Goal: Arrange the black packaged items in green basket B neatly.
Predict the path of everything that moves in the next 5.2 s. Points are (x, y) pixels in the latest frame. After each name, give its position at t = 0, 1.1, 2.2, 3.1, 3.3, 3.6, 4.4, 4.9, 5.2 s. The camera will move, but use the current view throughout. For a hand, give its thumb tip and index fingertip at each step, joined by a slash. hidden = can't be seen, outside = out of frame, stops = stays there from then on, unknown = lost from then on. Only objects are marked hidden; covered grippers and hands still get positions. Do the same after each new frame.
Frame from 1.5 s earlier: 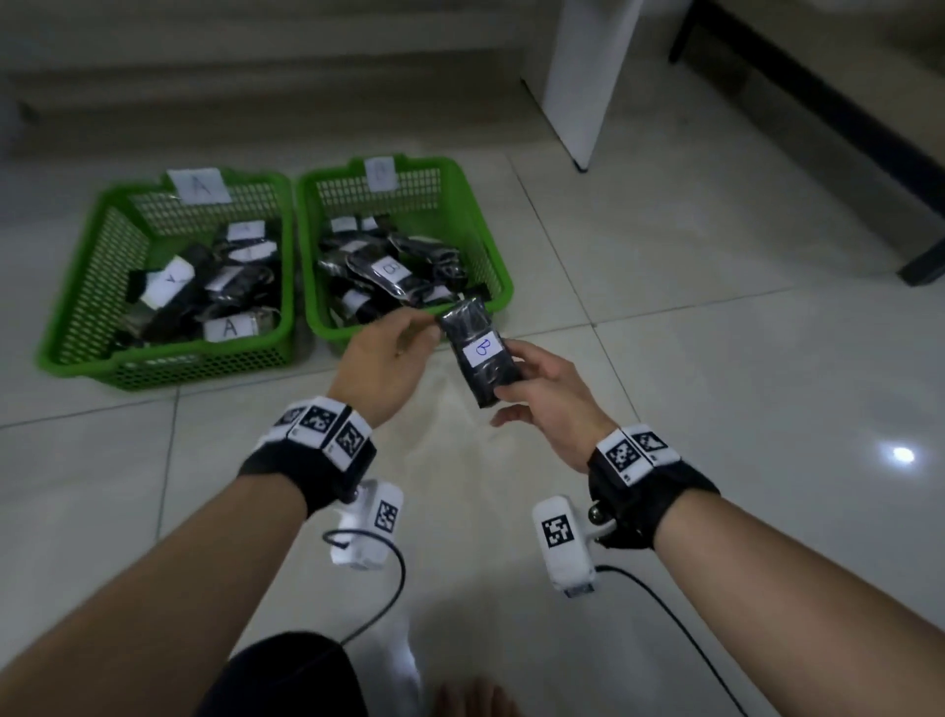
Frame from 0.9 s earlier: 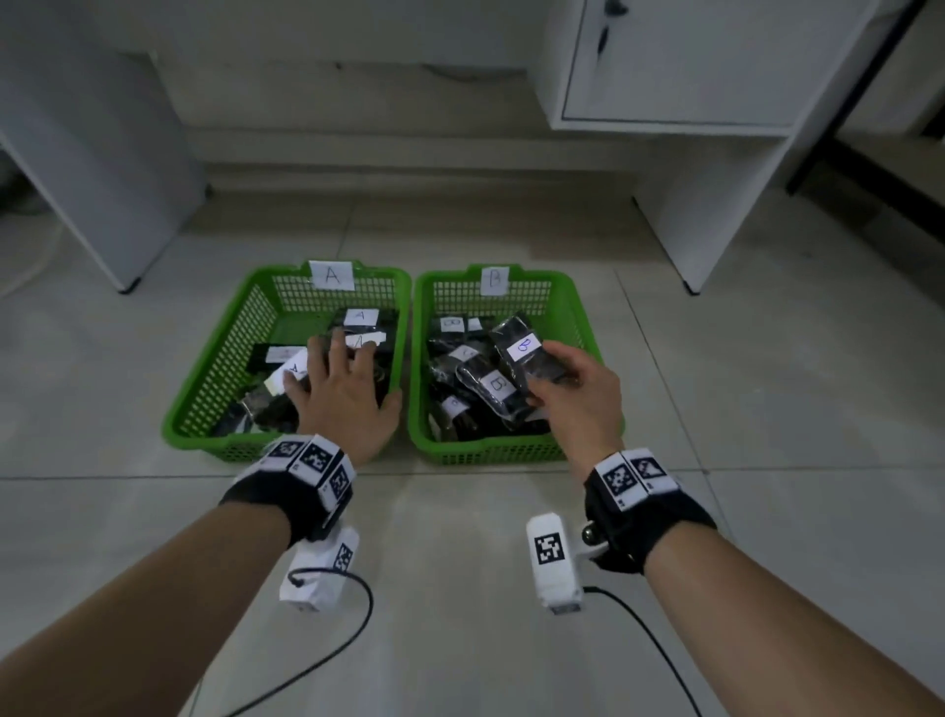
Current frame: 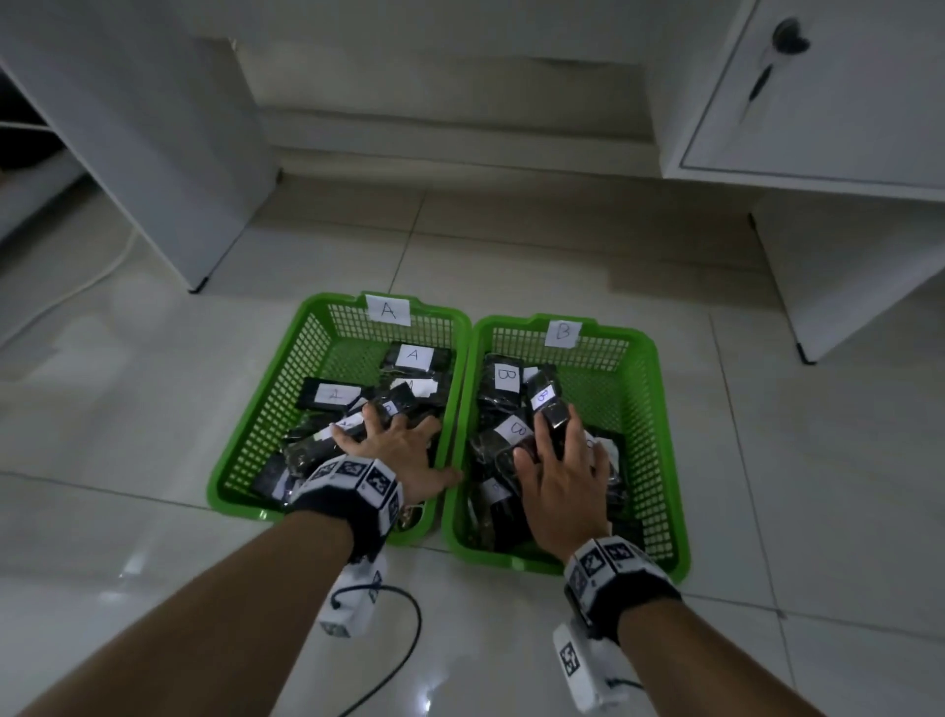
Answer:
black packet with small blue B label: (543, 396) (561, 361) (491, 317) (492, 302) (501, 302) (505, 310) (502, 316) (552, 323) (601, 349)
black packet with B label: (505, 378) (505, 378) (505, 378) (522, 360) (593, 372) (590, 398) (589, 385) (589, 376) (589, 376)
left hand: (465, 474)/(434, 426) (488, 395)/(469, 350) (481, 342)/(456, 324) (479, 325)/(462, 321) (486, 322)/(465, 323) (488, 328)/(467, 319) (484, 336)/(469, 322) (531, 340)/(523, 313) (537, 408)/(531, 393)
right hand: (523, 447)/(539, 419) (600, 375)/(583, 364) (551, 382)/(537, 372) (528, 377)/(531, 368) (594, 353)/(594, 362) (583, 383)/(589, 389) (544, 382)/(542, 376) (577, 315)/(565, 310) (627, 353)/(621, 348)

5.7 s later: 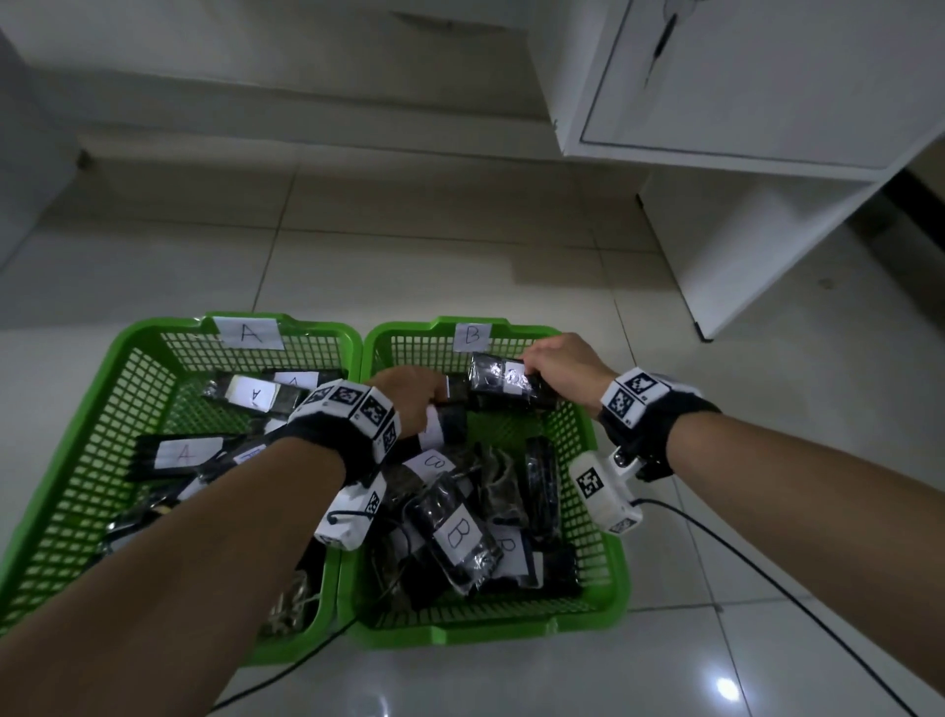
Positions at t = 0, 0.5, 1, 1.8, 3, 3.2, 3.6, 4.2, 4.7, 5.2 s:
black packet with small blue B label: (509, 377) (515, 374) (525, 373) (503, 428) stops
shiny black packet with B label: (428, 467) (428, 467) (428, 467) (428, 467) (455, 414) (458, 395) (437, 347) (442, 375) (435, 379) (455, 383)
left hand: (419, 416)/(440, 400) (437, 419)/(451, 409) (541, 499)/(555, 437) (416, 439)/(436, 412) (453, 402)/(452, 387) (449, 391)/(456, 364) (429, 354)/(398, 331) (391, 422)/(399, 407) (395, 439)/(406, 383) (431, 429)/(426, 397)
right hand: (530, 368)/(529, 380) (529, 363)/(525, 371) (546, 371)/(537, 363) (533, 404)/(528, 413) (495, 409)/(471, 390) (488, 378)/(474, 339) (480, 368)/(479, 353) (483, 365)/(488, 357) (493, 377)/(476, 368) (514, 390)/(507, 397)

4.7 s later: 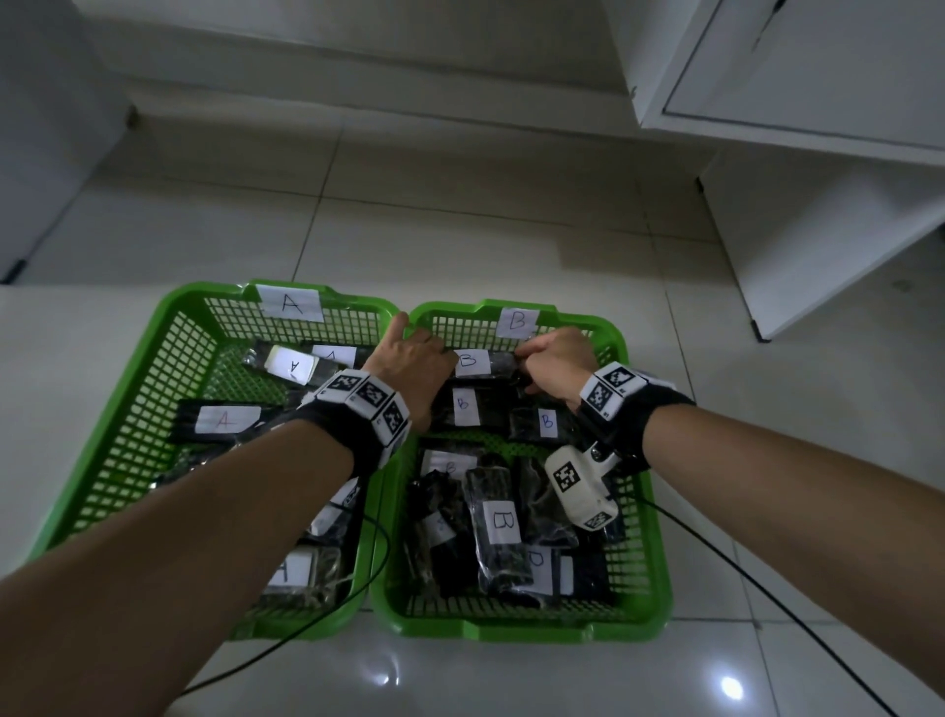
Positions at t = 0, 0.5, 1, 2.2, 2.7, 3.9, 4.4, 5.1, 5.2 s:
shiny black packet with B label: (475, 364) (506, 380) (513, 400) stops
glossy black packet with large B label: (499, 523) (499, 523) (499, 523) (499, 523) (499, 523) (512, 526) (564, 423) (551, 522) (551, 522)
crinkled black packet with B label: (542, 503) (542, 503) (552, 510) (554, 355) (548, 357) (560, 432) stops
left hand: (431, 422)/(446, 365) (470, 415)/(466, 382) (512, 468)/(490, 462) (524, 368)/(517, 358) (489, 425)/(486, 366) (475, 453)/(482, 460) (459, 454)/(467, 454) (452, 454)/(450, 451) (452, 462)/(453, 460)
right hand: (534, 366)/(517, 354) (558, 381)/(549, 387) (542, 508)/(531, 454) (565, 355)/(551, 302) (535, 387)/(555, 346) (483, 490)/(524, 487) (542, 393)/(543, 402) (523, 484)/(553, 479) (535, 477)/(550, 465)

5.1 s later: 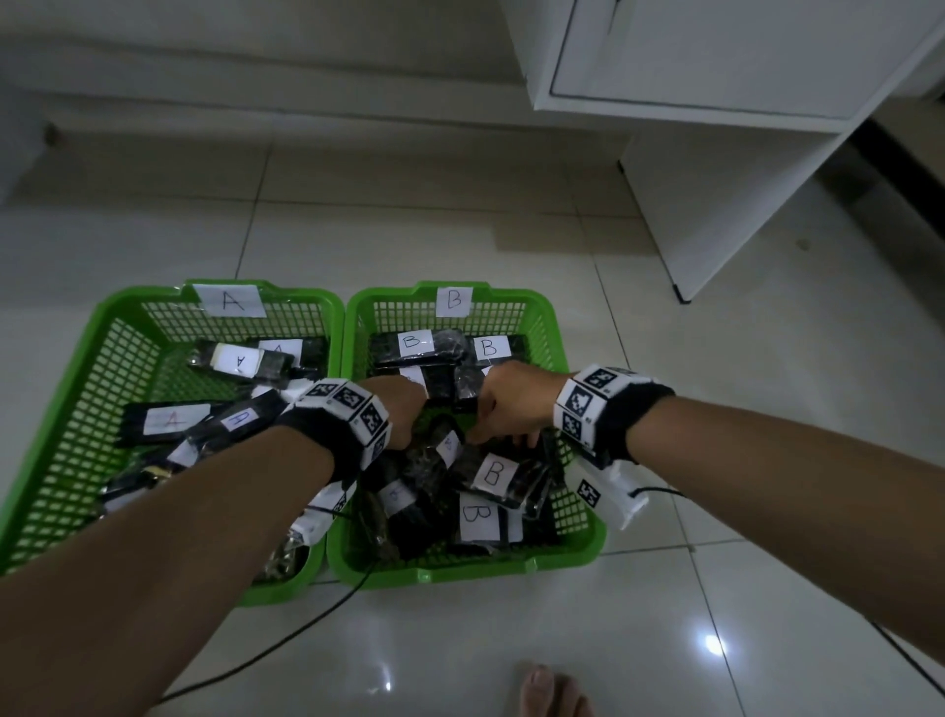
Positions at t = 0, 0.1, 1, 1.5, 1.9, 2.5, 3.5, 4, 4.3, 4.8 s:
glossy black packet with large B label: (498, 476) (498, 476) (498, 476) (498, 476) (498, 476) (516, 485) (527, 475) (547, 495) stops
black packet with wide label and small B: (439, 451) (442, 451) (459, 346) (488, 334) (483, 343) (491, 343) stops
black packet with narrow blue B label: (399, 501) (399, 501) (399, 501) (399, 501) (399, 501) (399, 501) (398, 499) (393, 449) (415, 427) (441, 432)
slim black packet with blue B label: hidden hidden (455, 449) (455, 449) (455, 449) (455, 449) (455, 449) (470, 448) (495, 420) (499, 417)
left hand: (402, 427)/(400, 424) (402, 434)/(402, 431) (451, 308)/(450, 316) (428, 379)/(437, 352) (416, 389)/(437, 353) (417, 383)/(428, 366) (395, 490)/(405, 464) (389, 440)/(406, 417) (407, 422)/(390, 409) (419, 455)/(419, 418)
right hand: (469, 445)/(498, 439) (480, 438)/(495, 427) (462, 380)/(462, 318) (499, 363)/(504, 332) (496, 363)/(514, 366) (482, 498)/(514, 448) (516, 452)/(535, 452) (491, 444)/(465, 428) (516, 435)/(525, 389) (525, 441)/(529, 400)

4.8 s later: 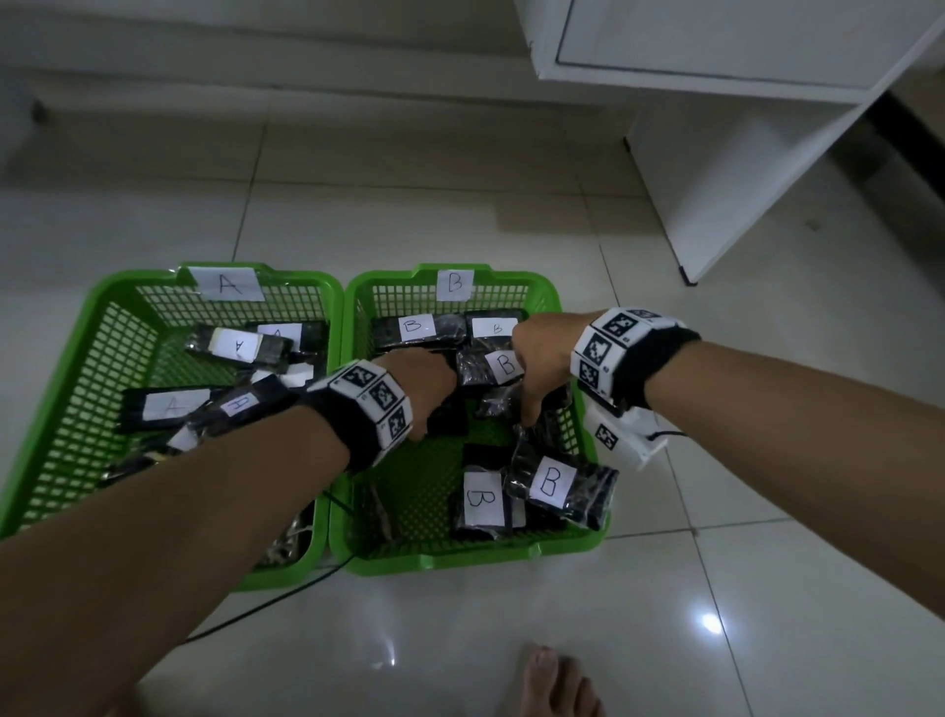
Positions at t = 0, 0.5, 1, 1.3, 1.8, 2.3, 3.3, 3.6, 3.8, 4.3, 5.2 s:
glossy black packet with large B label: (558, 483) (558, 483) (558, 483) (558, 483) (558, 483) (553, 456) (411, 340) (412, 347) stops
black packet with narrow blue B label: (443, 417) (435, 416) (415, 413) stops
slim black packet with blue B label: (502, 402) (477, 366) (454, 332) (443, 328) (445, 348) (466, 423) (440, 461) (440, 461) (440, 461) (448, 457) (466, 409)
left hand: (421, 440)/(421, 403) (434, 427)/(422, 379) (442, 333)/(441, 318) (421, 358)/(426, 307) (413, 372)/(412, 341) (432, 444)/(437, 410) (396, 353)/(397, 310) (396, 368)/(401, 338) (407, 371)/(405, 340) (453, 393)/(452, 378) (443, 400)/(448, 392)
right hand: (529, 426)/(533, 385) (516, 409)/(532, 367) (447, 363)/(475, 331) (464, 351)/(459, 316) (487, 341)/(488, 330) (521, 445)/(536, 429) (431, 376)/(419, 334) (429, 377)/(420, 333) (479, 389)/(471, 351) (468, 479)/(466, 423) (489, 440)/(501, 392)

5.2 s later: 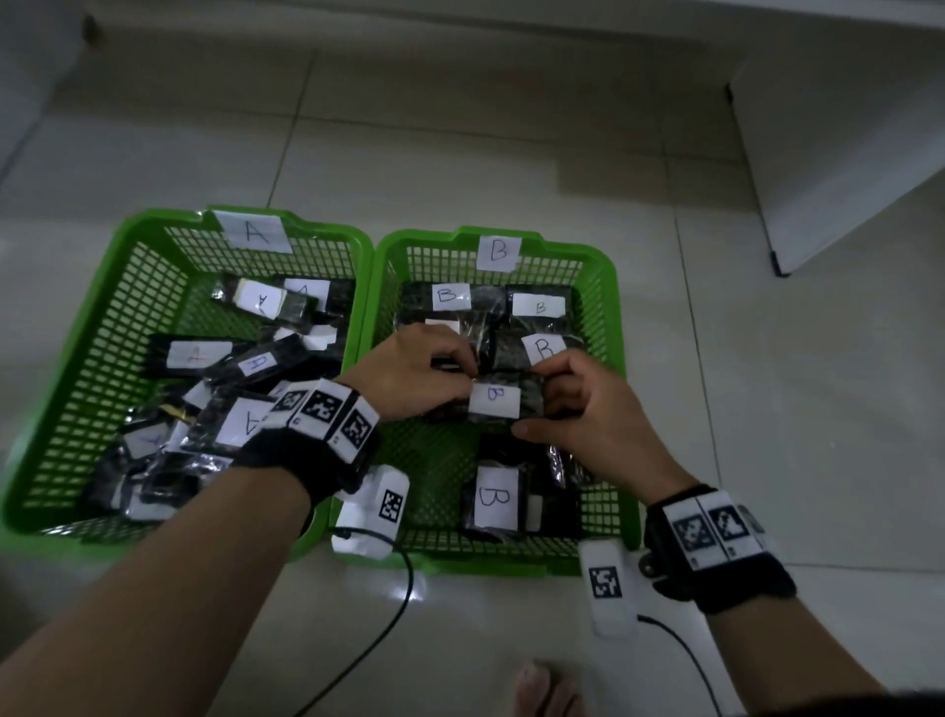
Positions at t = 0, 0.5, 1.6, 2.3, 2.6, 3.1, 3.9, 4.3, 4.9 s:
slim black packet with blue B label: (493, 399) (478, 340) (460, 288) stops
black packet with large white B label: (496, 498) (496, 498) (496, 503) (530, 411) (551, 319) (534, 301) (566, 311) stops
shiny black packet with faint label: (558, 440) (558, 440) (558, 440) (558, 440) (558, 440) (558, 440) (571, 428) (548, 397) (550, 414)
left hand: (469, 387)/(476, 378) (464, 362)/(460, 307) (503, 477)/(504, 445) (513, 366)/(488, 354) (505, 300)/(489, 300) (451, 362)/(472, 293) (531, 355)/(522, 394) (496, 368)/(511, 358) (452, 414)/(483, 321)
right hand: (514, 439)/(536, 386) (537, 420)/(558, 351) (510, 468)/(508, 438) (527, 423)/(540, 369) (536, 363)/(536, 301) (560, 317)/(545, 304) (534, 422)/(563, 370) (541, 421)/(557, 354) (564, 427)/(557, 399)

